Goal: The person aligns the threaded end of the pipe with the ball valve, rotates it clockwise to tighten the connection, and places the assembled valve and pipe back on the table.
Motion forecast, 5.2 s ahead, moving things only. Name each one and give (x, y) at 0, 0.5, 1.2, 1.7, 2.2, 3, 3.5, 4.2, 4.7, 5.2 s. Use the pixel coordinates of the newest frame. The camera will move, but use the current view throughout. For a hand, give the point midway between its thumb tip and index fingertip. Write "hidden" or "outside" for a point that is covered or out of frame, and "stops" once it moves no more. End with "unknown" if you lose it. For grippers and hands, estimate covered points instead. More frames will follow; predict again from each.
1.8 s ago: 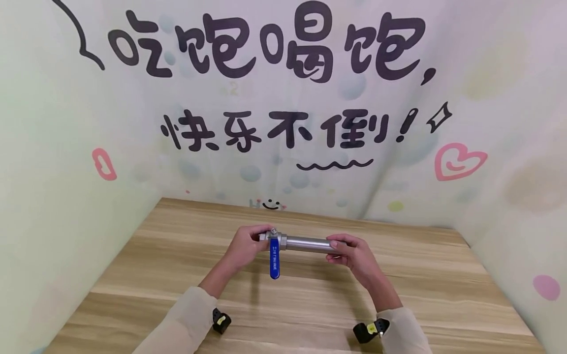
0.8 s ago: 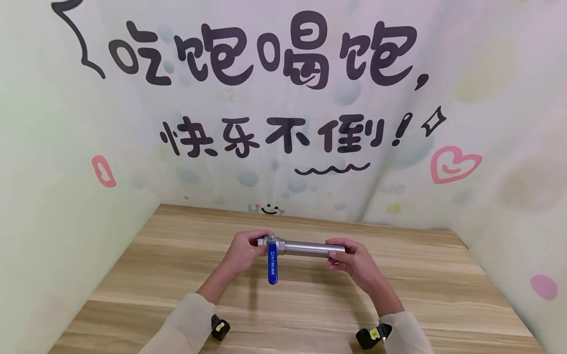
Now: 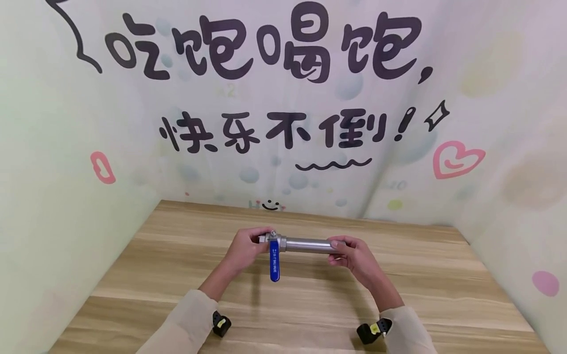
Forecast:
right hand: (328, 242) (327, 246) (327, 243) (328, 246) (327, 242) (327, 241) (328, 242) (326, 245) (326, 246) (323, 256)

